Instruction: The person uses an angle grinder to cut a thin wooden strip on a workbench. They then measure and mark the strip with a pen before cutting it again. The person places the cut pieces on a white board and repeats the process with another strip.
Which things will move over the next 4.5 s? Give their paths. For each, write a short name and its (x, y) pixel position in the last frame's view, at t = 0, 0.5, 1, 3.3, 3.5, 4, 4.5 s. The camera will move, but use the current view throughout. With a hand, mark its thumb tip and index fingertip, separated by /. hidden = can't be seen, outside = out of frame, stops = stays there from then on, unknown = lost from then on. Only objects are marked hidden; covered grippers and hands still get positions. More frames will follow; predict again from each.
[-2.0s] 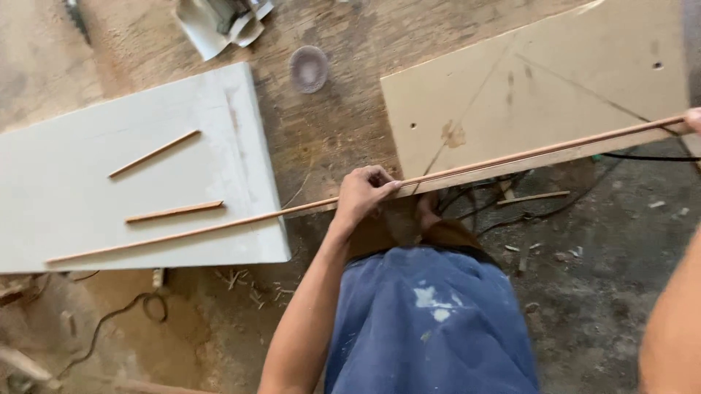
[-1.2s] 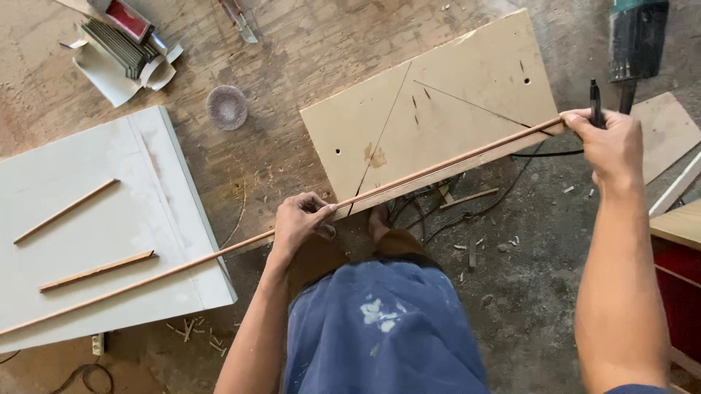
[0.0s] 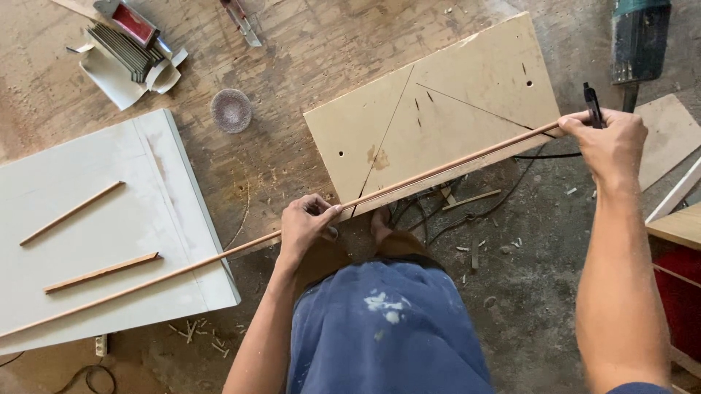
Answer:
black pen: (593, 106) (594, 116) (599, 123) (523, 145) (444, 165) (405, 159) (407, 159)
right hand: (562, 120)/(567, 116) (571, 130)/(567, 121) (577, 133)/(572, 122) (533, 136)/(519, 123) (428, 156)/(412, 168) (376, 179)/(383, 181) (379, 179)/(385, 183)

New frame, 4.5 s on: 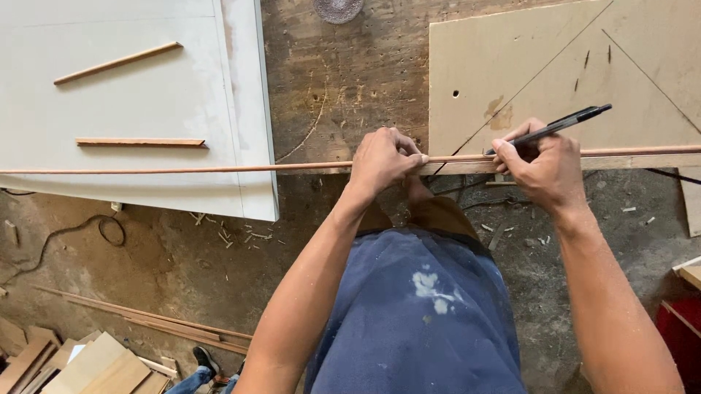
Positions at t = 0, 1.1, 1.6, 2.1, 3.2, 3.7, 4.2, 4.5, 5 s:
long thin wooden strip: (370, 163) (371, 163) (370, 163) (370, 163) (379, 167) (379, 155) (391, 162) (388, 162) (394, 163)
black pen: (549, 129) (548, 130) (546, 130) (545, 131) outside outside outside stops
left hand: (422, 160)/(420, 161) (420, 159)/(419, 162) (421, 159)/(421, 160) (422, 159)/(419, 160) (429, 163)/(424, 163) (431, 152)/(429, 153) (441, 167)/(457, 156) (439, 170)/(455, 159) (431, 167)/(456, 159)
right hand: (496, 141)/(502, 149) (496, 142)/(501, 149) (496, 140)/(503, 150) (495, 142)/(502, 149) outside unknown

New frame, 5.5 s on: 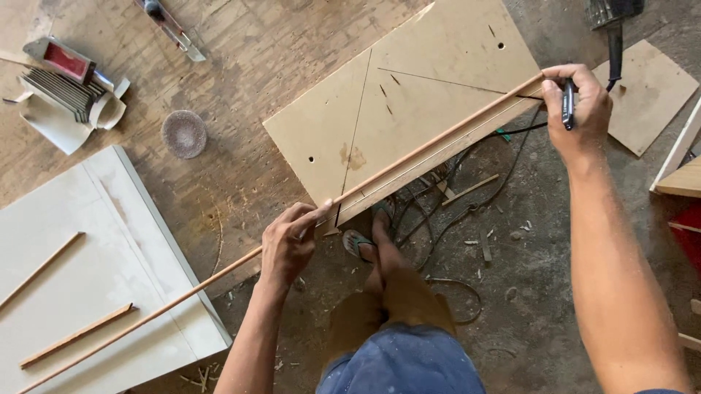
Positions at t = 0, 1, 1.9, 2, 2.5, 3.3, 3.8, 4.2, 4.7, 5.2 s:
black pen: (567, 104) (569, 108) (573, 108) (577, 105) (485, 174) (430, 190) stops
right hand: (548, 83)/(546, 76) (550, 85)/(547, 74) (550, 87)/(545, 75) (551, 85)/(544, 78) (424, 172)/(420, 167) (372, 192)/(378, 188) stops

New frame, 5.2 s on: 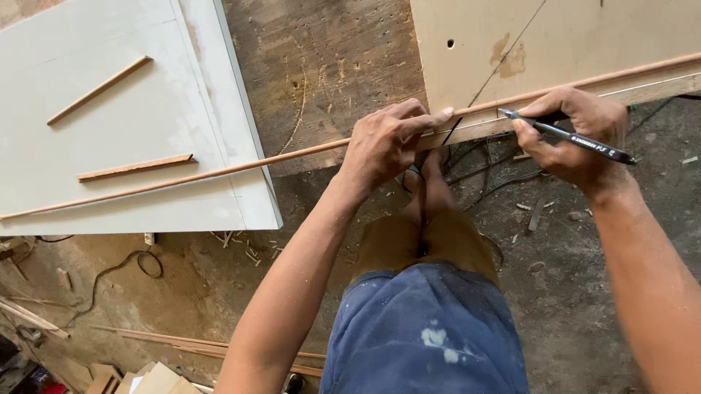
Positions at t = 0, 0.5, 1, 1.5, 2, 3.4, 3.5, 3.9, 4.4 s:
long thin wooden strip: (380, 132) (382, 133) (382, 132) (382, 133) (378, 135) (370, 157) (378, 155) (475, 154) (499, 142)
black pen: (567, 136) (568, 135) (568, 133) (570, 130) (620, 164) outside stops
left hand: (437, 137)/(451, 114) (430, 136)/(451, 116) (430, 136)/(452, 115) (427, 134)/(451, 115) (433, 134)/(450, 115) (434, 136)/(442, 135) (434, 135)/(447, 136) (555, 121)/(570, 128) (637, 92)/(635, 96)
right hand: (518, 115)/(530, 112) (518, 114)/(530, 111) (519, 114)/(531, 113) (517, 114)/(529, 111) (579, 141)/(581, 147) unknown

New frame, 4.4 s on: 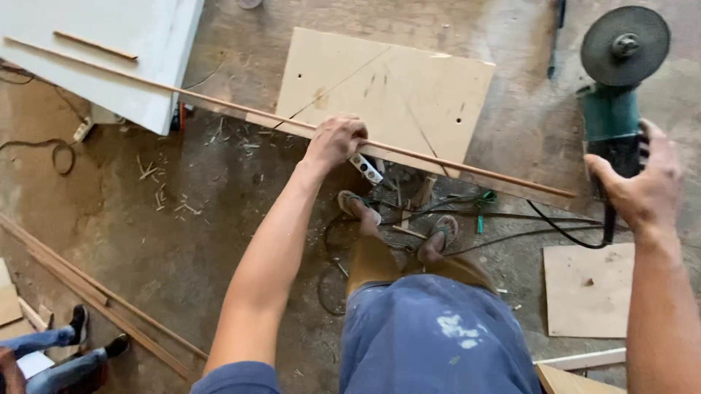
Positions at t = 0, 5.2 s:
teal angle grinder: (616, 104) (648, 131)
left hand: (365, 139)/(363, 141) (403, 156)/(398, 156)
right hand: (591, 159)/(641, 122) (629, 174)/(635, 175)

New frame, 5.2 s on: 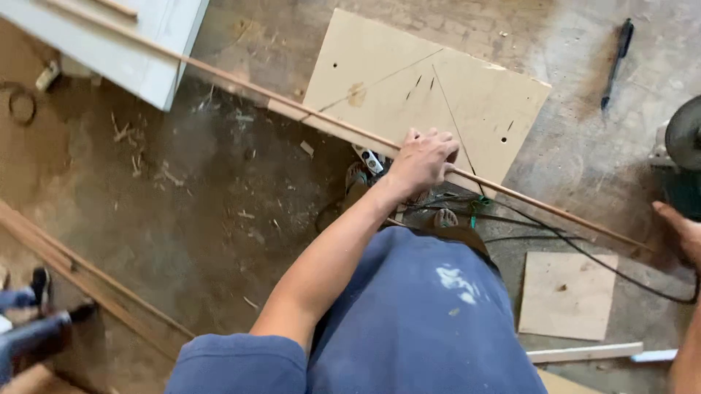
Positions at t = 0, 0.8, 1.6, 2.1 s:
long thin wooden strip: (318, 114) (369, 138) (373, 139) (375, 142)
right hand: (655, 204)/(657, 204) (649, 193)/(671, 189) (649, 196)/(678, 198) (652, 201)/(697, 191)

